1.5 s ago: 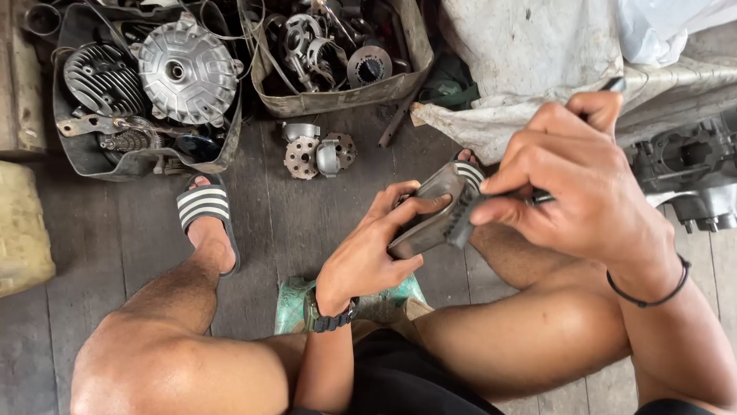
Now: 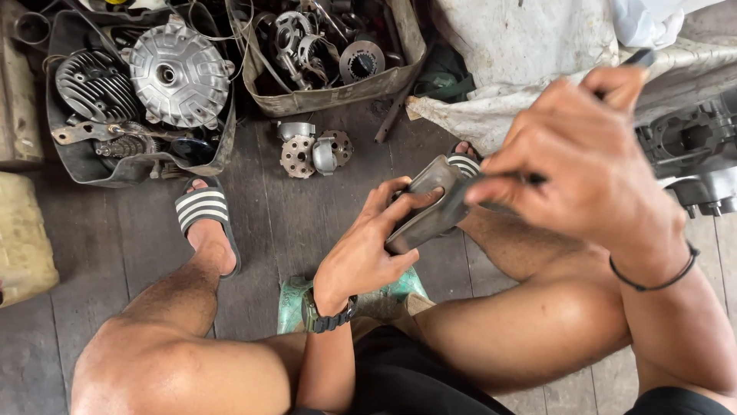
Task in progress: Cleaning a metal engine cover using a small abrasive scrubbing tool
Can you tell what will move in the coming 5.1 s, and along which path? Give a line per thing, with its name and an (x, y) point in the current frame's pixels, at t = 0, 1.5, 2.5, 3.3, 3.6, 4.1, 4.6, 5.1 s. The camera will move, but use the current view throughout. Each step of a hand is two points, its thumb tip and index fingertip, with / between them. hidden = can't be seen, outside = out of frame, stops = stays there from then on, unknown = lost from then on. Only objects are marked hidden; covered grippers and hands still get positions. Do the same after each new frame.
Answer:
small black wire brush: (541, 146) (520, 162) (537, 135) (546, 127) (546, 135) (549, 126) (549, 137) (522, 158)
left hand: (410, 253)/(437, 194) (408, 254)/(434, 198) (409, 255)/(430, 210) (408, 252)/(432, 206) (406, 254)/(429, 208) (404, 253)/(431, 206) (407, 253)/(429, 199) (406, 251)/(429, 185)
right hand: (464, 200)/(498, 176) (461, 215)/(488, 184) (476, 186)/(506, 158) (476, 182)/(511, 160) (472, 196)/(512, 166) (468, 177)/(523, 158) (448, 184)/(492, 165) (420, 208)/(480, 193)

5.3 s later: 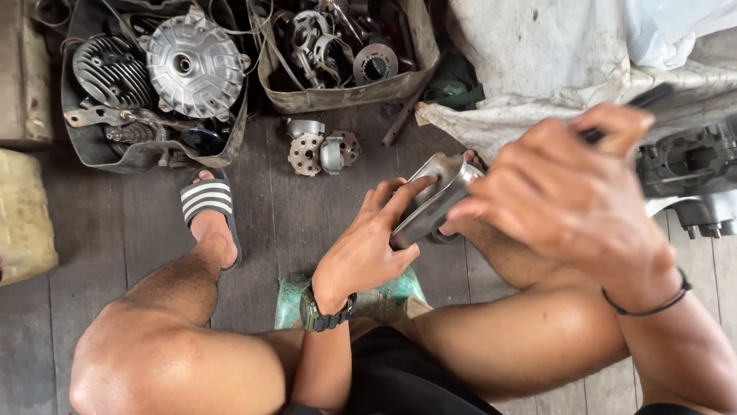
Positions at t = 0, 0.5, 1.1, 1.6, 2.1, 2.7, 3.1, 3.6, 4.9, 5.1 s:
metal engine cover: (433, 201) (434, 202) (435, 201) (435, 203) (435, 202) (434, 201) (434, 203) (436, 213) (436, 217) (433, 212)
small black wire brush: (537, 161) (562, 143) (544, 159) (575, 136) (555, 148) (562, 145) (549, 160) (542, 150) (515, 148) (502, 156)
left hand: (409, 249)/(434, 178) (408, 247)/(429, 176) (409, 251)/(432, 178) (409, 251)/(432, 178) (411, 251)/(431, 178) (410, 251)/(431, 178) (409, 251)/(436, 181) (414, 256)/(446, 187) (418, 258)/(447, 204) (432, 246)/(444, 191)
right hand: (436, 196)/(499, 191) (450, 181)/(513, 167) (449, 188)/(499, 183) (452, 175)/(519, 168) (454, 175)/(505, 166) (453, 182)/(494, 165) (453, 210)/(490, 177) (492, 192)/(520, 152) (484, 168)/(499, 150) (474, 166)/(467, 151)

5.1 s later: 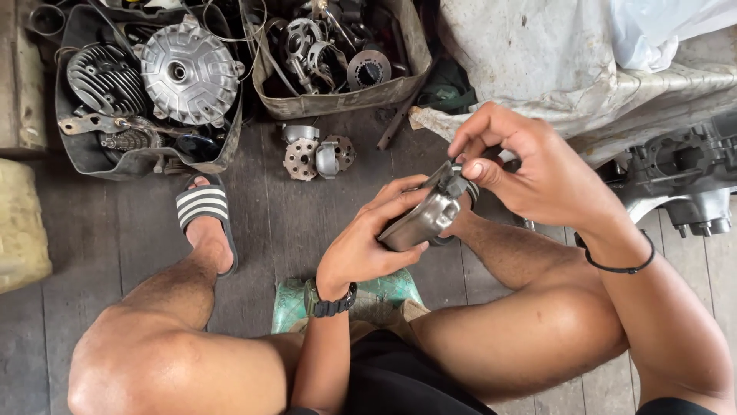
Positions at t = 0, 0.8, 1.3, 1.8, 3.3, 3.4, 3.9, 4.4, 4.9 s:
metal engine cover: (425, 212) (409, 221) (412, 219) (411, 220) (410, 224) (410, 222) (410, 225) (400, 213) (379, 187)
small black wire brush: (489, 156) (461, 170) (461, 177) (458, 197) (460, 186) (458, 203) (463, 190) (481, 166) (466, 241)
left hand: (425, 247)/(435, 191) (438, 246)/(432, 176) (428, 241)/(430, 173) (430, 241)/(429, 173) (430, 242)/(427, 177) (437, 253)/(432, 179) (435, 244)/(430, 177) (419, 229)/(411, 166) (400, 197)/(354, 142)
right hand: (462, 166)/(456, 151) (422, 195)/(438, 182) (426, 210)/(445, 189) (423, 247)/(442, 214) (430, 231)/(447, 202) (421, 258)/(446, 231) (436, 239)/(452, 208) (450, 187)/(459, 172) (438, 254)/(437, 213)

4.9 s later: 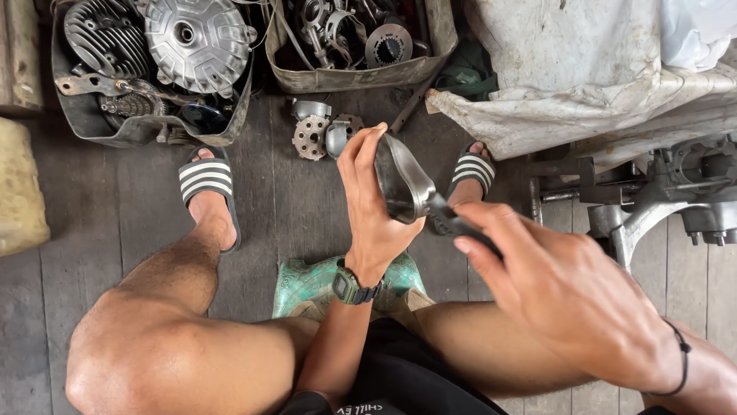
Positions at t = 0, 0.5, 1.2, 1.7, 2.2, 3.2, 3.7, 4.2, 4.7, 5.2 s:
metal engine cover: (401, 179) (401, 185) (411, 191) (414, 200) (416, 198) (389, 156) (427, 198) (445, 194) (404, 204) (395, 217)
small black wire brush: (495, 246) (471, 246) (491, 281) (486, 264) (481, 255) (476, 135) (475, 169) (526, 172) (517, 180) (515, 204)
left hand: (422, 190)/(379, 129) (424, 192)/(372, 137) (421, 194)/(384, 142) (442, 202)/(399, 151) (440, 203)/(393, 148) (426, 175)/(345, 122) (448, 247)/(429, 153) (451, 245)/(456, 149) (390, 236)/(435, 179) (398, 276)/(430, 188)
right hand: (464, 257)/(465, 214) (446, 239)/(451, 214) (466, 272)/(467, 247) (462, 255)/(457, 209) (464, 251)/(458, 203) (428, 153)/(423, 112) (442, 212)/(452, 171) (504, 211)/(470, 159) (495, 169)/(530, 200) (470, 218)/(514, 236)

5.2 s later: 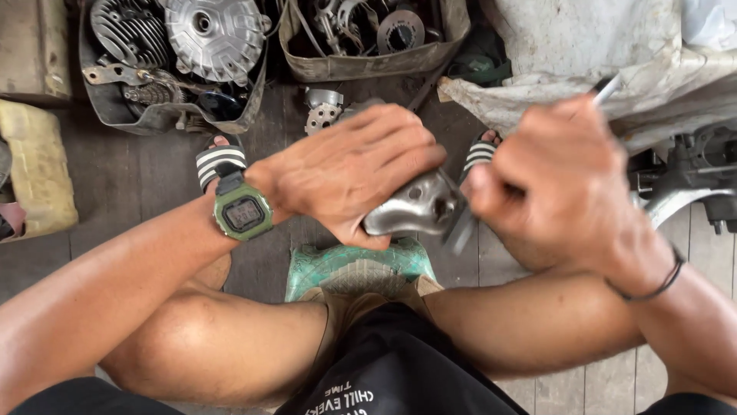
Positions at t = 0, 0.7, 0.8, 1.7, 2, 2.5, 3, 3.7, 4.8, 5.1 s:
metal engine cover: (405, 187) (396, 193) (400, 191) (409, 187) (410, 186) (410, 189) (413, 189) (414, 175) (416, 190) (416, 198)
small black wire brush: (524, 169) (533, 182) (546, 160) (586, 154) (588, 157) (583, 159) (564, 182) (603, 158) (596, 167) (573, 185)
left hand: (408, 245)/(440, 159) (387, 254)/(437, 171) (400, 255)/(435, 166) (406, 247)/(436, 158) (408, 242)/(436, 153) (409, 258)/(440, 160) (410, 258)/(441, 160) (408, 228)/(434, 140) (421, 263)/(446, 159) (421, 267)/(448, 171)
right hand: (478, 182)/(524, 205) (472, 187)/(524, 221) (488, 153)/(539, 190) (523, 147)/(563, 186) (521, 152)/(564, 194) (515, 156)/(565, 197) (494, 199)/(533, 226) (534, 153)/(560, 186) (528, 178)/(567, 206) (512, 192)/(550, 227)

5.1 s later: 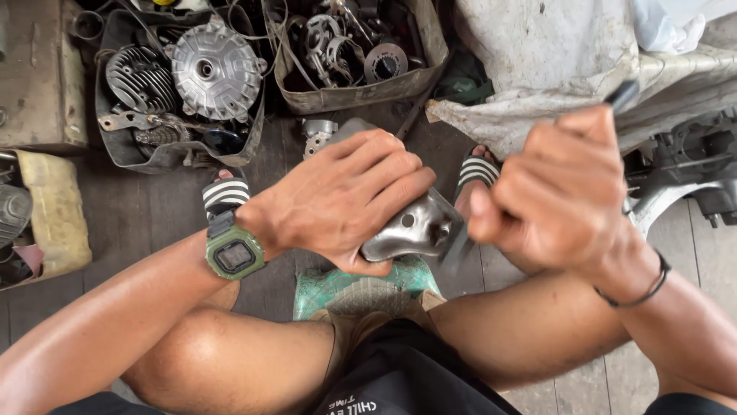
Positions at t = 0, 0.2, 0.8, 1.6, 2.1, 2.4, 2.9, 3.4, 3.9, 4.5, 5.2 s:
metal engine cover: (401, 205) (403, 203) (406, 212) (407, 210) (410, 212) (405, 201) (405, 200) (404, 189) (409, 185) stops
small black wire brush: (532, 179) (537, 170) (530, 198) (545, 190) (547, 186) (550, 167) (554, 175) (560, 163) (572, 153) (563, 159) (573, 138)
left hand: (410, 268)/(427, 179) (413, 270)/(430, 176) (414, 275)/(435, 185) (421, 270)/(439, 182) (416, 262)/(442, 179) (418, 264)/(434, 170) (408, 256)/(435, 167) (406, 241)/(425, 151) (410, 240)/(429, 143) (425, 225)/(428, 137) (424, 228)/(412, 136)
right hand: (479, 189)/(520, 219) (480, 182)/(526, 205) (480, 208)/(522, 238) (475, 203)/(530, 225) (478, 199)/(533, 220) (491, 171)/(531, 208) (482, 186)/(530, 211) (485, 166)/(520, 195) (507, 156)/(535, 192) (479, 167)/(525, 194) (487, 148)/(524, 178)

